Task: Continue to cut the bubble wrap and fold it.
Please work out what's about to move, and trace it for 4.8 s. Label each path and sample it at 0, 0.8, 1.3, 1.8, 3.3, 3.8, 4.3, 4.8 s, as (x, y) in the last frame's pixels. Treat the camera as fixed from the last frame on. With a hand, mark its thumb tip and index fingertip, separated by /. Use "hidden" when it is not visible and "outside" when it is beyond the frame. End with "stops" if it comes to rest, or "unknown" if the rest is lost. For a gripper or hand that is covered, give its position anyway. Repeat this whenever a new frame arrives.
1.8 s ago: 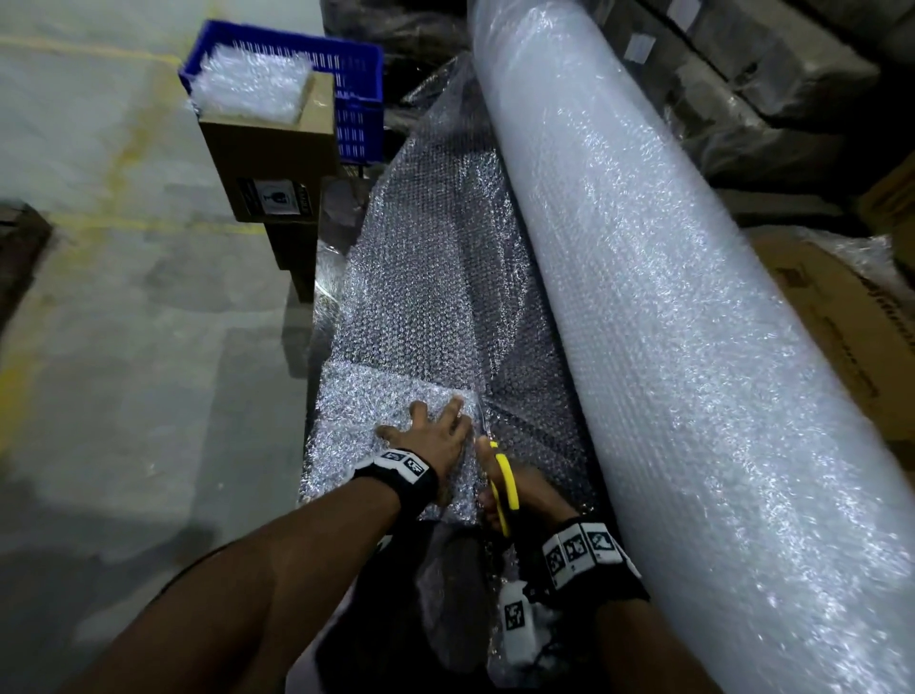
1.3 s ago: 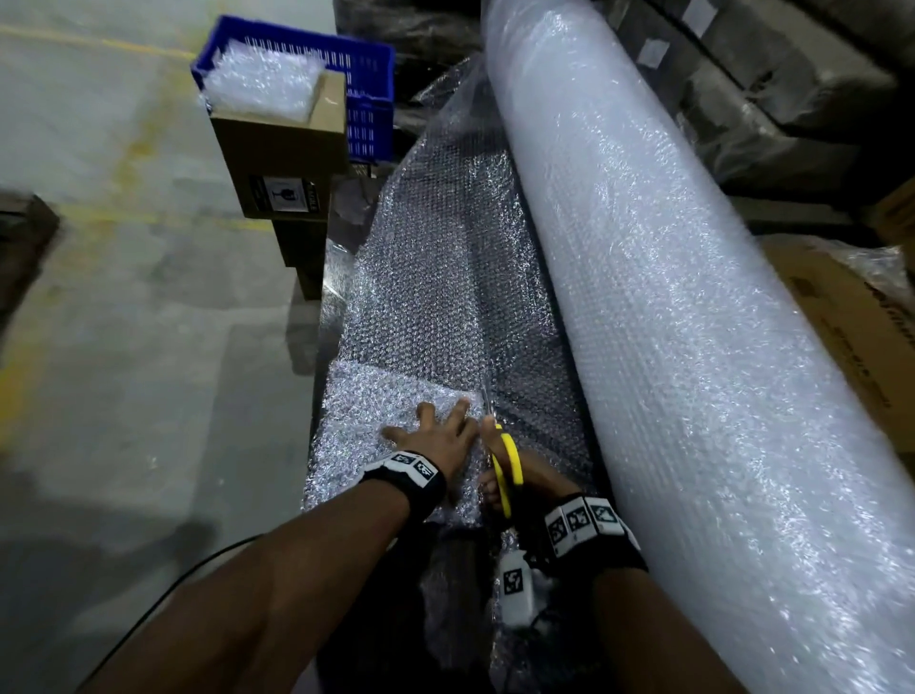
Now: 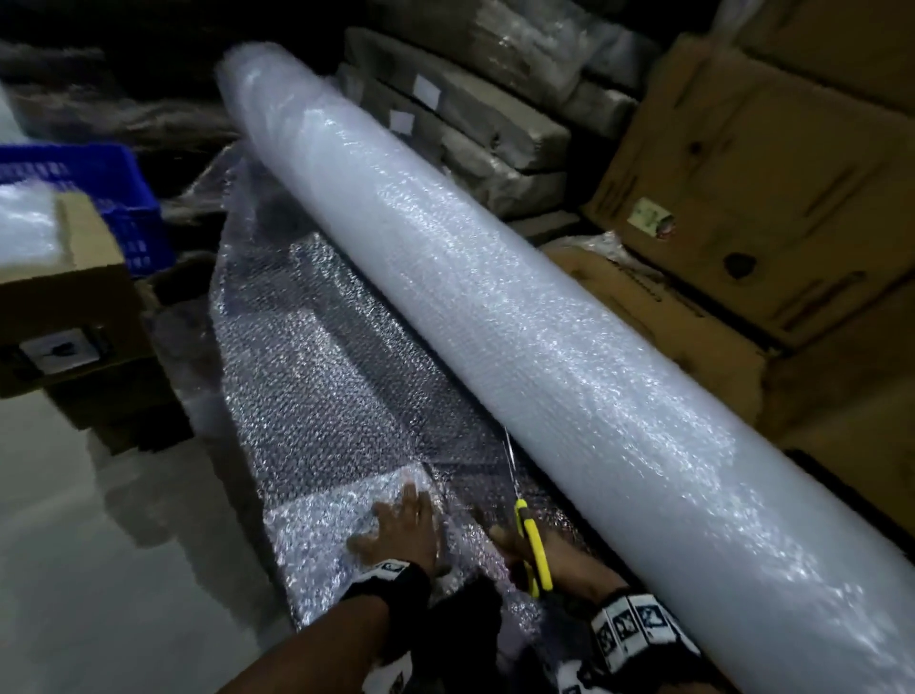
yellow-handled scissors: (525, 515) (433, 616) (285, 535) (136, 528) (152, 523) (180, 521) (181, 513) (195, 500)
folded bubble wrap bundle: (347, 537) (377, 557) stops
left hand: (430, 533)/(422, 491) (281, 545)/(292, 505) (249, 460)/(278, 447) (253, 471)/(277, 466) (251, 489)/(275, 472) (254, 490)/(275, 475) (265, 483)/(290, 480) (255, 481)/(272, 478)
right hand: (482, 532)/(502, 548) (412, 636)/(397, 661) (260, 524)/(236, 567) (132, 523)/(79, 530) (143, 513)/(118, 522) (182, 508)/(139, 520) (184, 484)/(143, 515) (205, 474)/(153, 502)

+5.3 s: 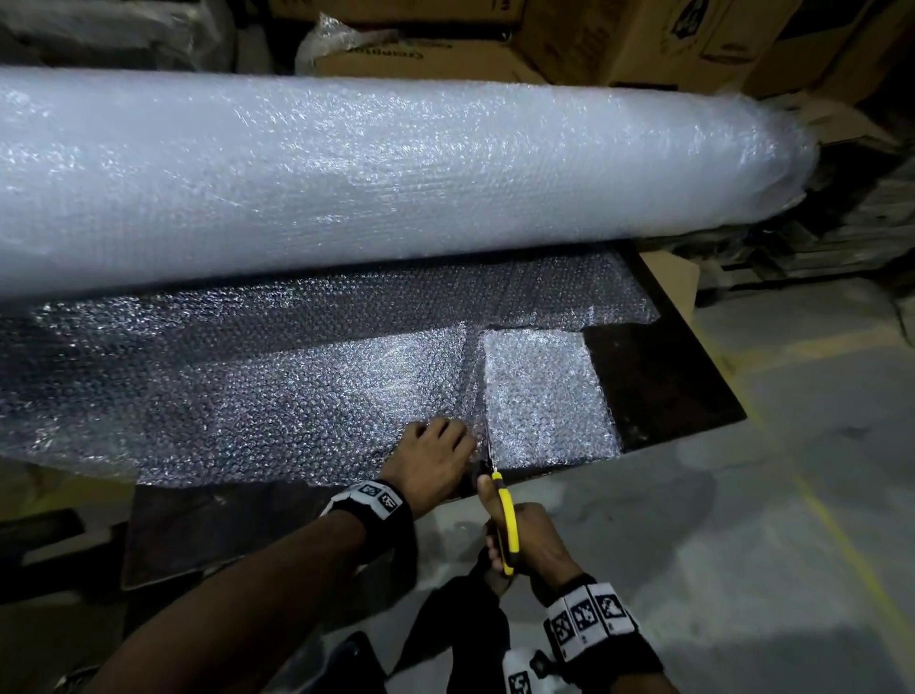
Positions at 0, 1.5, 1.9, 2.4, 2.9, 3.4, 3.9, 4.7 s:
yellow-handled scissors: (499, 485) (511, 459) (509, 458) (504, 441) (503, 427) (499, 403) (499, 388) (510, 387)
left hand: (458, 471)/(459, 449) (451, 535)/(485, 479) (452, 533)/(484, 478) (442, 547)/(469, 496) (440, 555)/(474, 492) (456, 543)/(481, 490) (462, 539)/(495, 477) (468, 529)/(489, 489)
right hand: (477, 478)/(488, 538) (504, 423)/(498, 491) (490, 435)/(496, 499) (482, 423)/(494, 481) (481, 405)/(492, 464) (481, 377)/(489, 434) (476, 370)/(490, 421) (490, 366)/(503, 419)

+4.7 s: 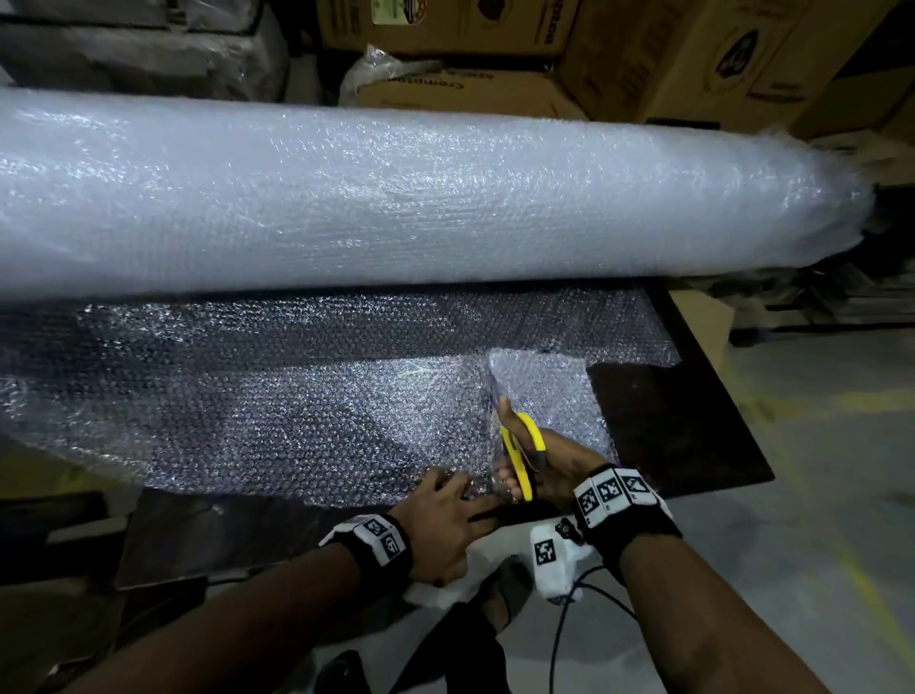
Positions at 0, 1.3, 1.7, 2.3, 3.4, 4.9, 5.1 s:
yellow-handled scissors: (512, 426) (512, 441) (506, 422) (498, 410) (507, 420) (574, 412) (545, 414)
left hand: (457, 569)/(485, 528) (484, 536)/(491, 487) (476, 550)/(488, 496) (478, 539)/(491, 484) (475, 540)/(495, 486) (561, 509)/(527, 478) (561, 509)/(536, 463)
right hand: (493, 403)/(502, 458) (497, 416)/(498, 480) (491, 394)/(492, 453) (485, 381)/(488, 440) (489, 396)/(497, 456) (571, 386)/(558, 458) (539, 384)/(532, 457)

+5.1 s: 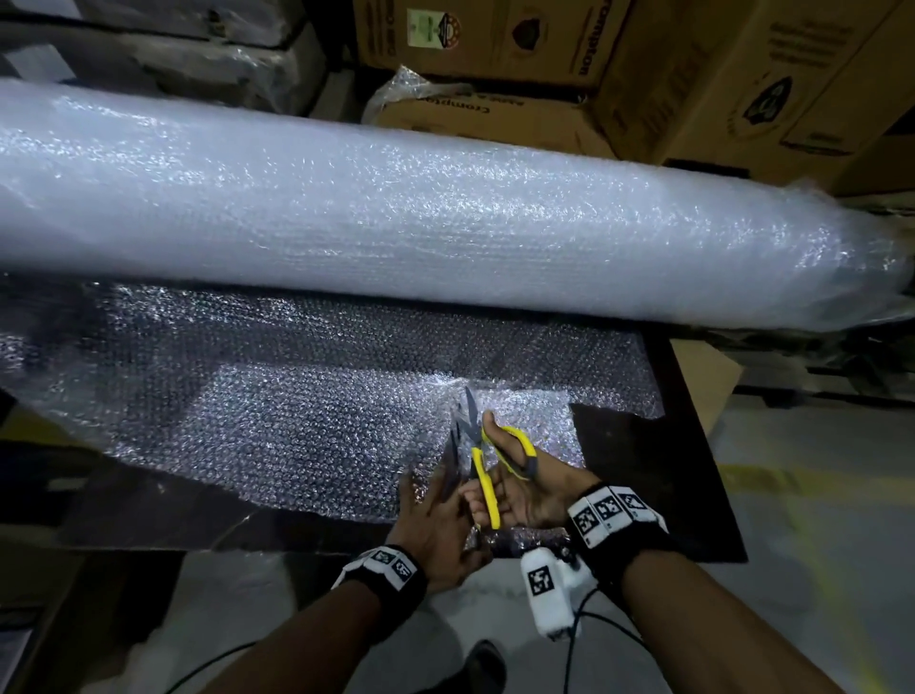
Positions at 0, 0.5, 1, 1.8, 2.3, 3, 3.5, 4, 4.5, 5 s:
yellow-handled scissors: (483, 449) (471, 448) (468, 435) (481, 422) (593, 435) (635, 473) (646, 473) stops
folded bubble wrap bundle: (522, 436) (522, 436) (522, 436) (522, 436) (513, 468) (543, 475) (538, 477) (540, 482) (532, 491) (539, 486)
left hand: (490, 551)/(482, 497) (472, 548)/(463, 519) (467, 546)/(475, 494) (468, 546)/(478, 494) (478, 529)/(481, 491) (525, 547)/(531, 490) (515, 539)/(506, 488) (508, 541)/(501, 492) (506, 552)/(498, 502) (503, 554)/(491, 489)
right hand: (481, 417)/(465, 491) (465, 420)/(454, 488) (458, 399)/(458, 462) (467, 394)/(453, 451) (586, 471)/(594, 495) (645, 500)/(661, 497) (579, 478)/(588, 468) (566, 476)/(586, 449) (554, 479)/(576, 466) (552, 452)/(562, 444)

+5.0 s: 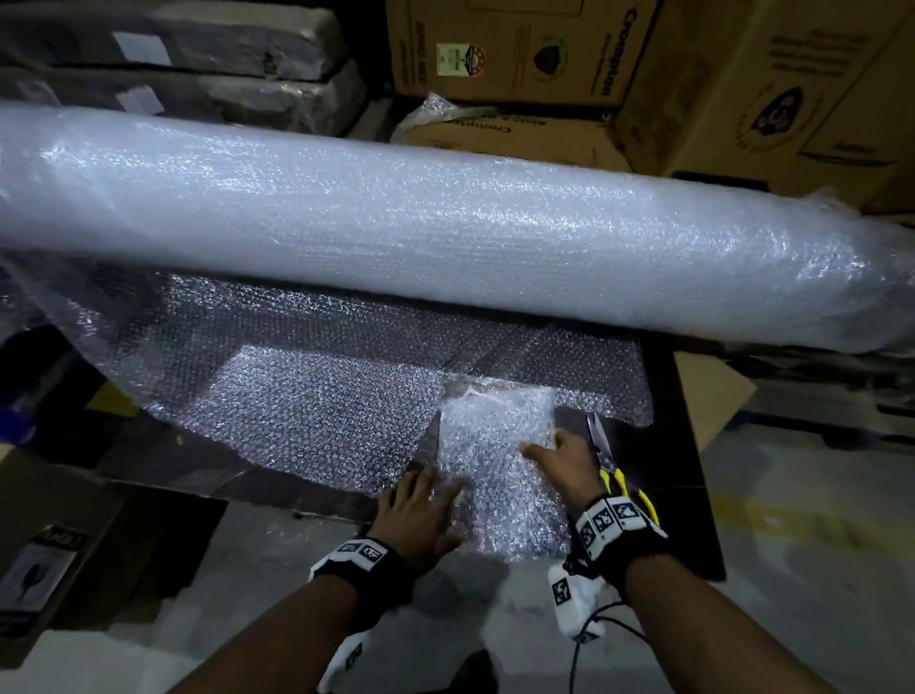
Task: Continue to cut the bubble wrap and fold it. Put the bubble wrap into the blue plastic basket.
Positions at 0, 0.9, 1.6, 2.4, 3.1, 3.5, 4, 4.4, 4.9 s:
folded bubble wrap bundle: (500, 472) (260, 412) outside outside outside outside outside outside outside
left hand: (461, 534)/(458, 473) (218, 423)/(192, 433) outside outside outside outside outside outside outside
right hand: (517, 442)/(534, 438) (328, 356)/(333, 348) outside outside outside outside outside outside outside

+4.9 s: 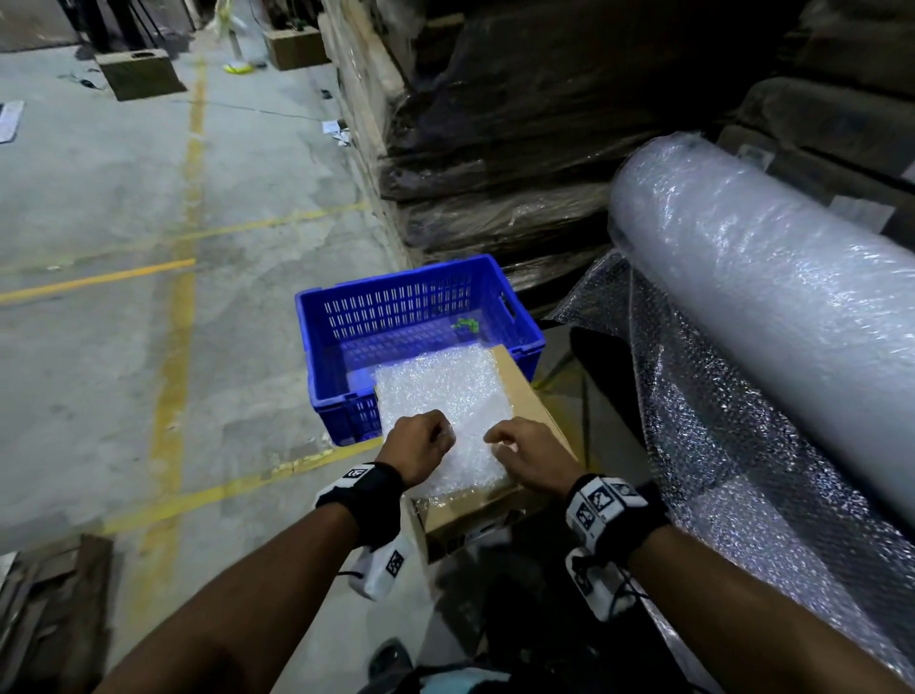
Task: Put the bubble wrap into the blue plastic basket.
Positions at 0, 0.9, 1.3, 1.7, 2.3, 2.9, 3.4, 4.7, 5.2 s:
folded bubble wrap bundle: (446, 418) (439, 439) (440, 435) (452, 431) (452, 431) (452, 422) (452, 421) (460, 435) (460, 435)
single bubble wrap sheet: hidden (429, 368) (410, 325) (404, 290) (425, 270) (431, 287) (443, 208) (420, 278) (386, 276)
left hand: (449, 434)/(445, 443) (410, 358)/(405, 366) (394, 300)/(389, 305) (382, 242)/(378, 247) (401, 214)/(387, 177) (484, 478)/(469, 432) (481, 475)/(469, 437) (369, 286)/(368, 265) (356, 275)/(347, 257)
right hand: (493, 446)/(486, 441) (463, 453)/(466, 448) (491, 468)/(473, 453) (483, 364)/(493, 369) (460, 271)/(462, 262) (467, 279)/(469, 270) (475, 208)/(480, 197) (466, 251)/(485, 233) (416, 274)/(417, 256)

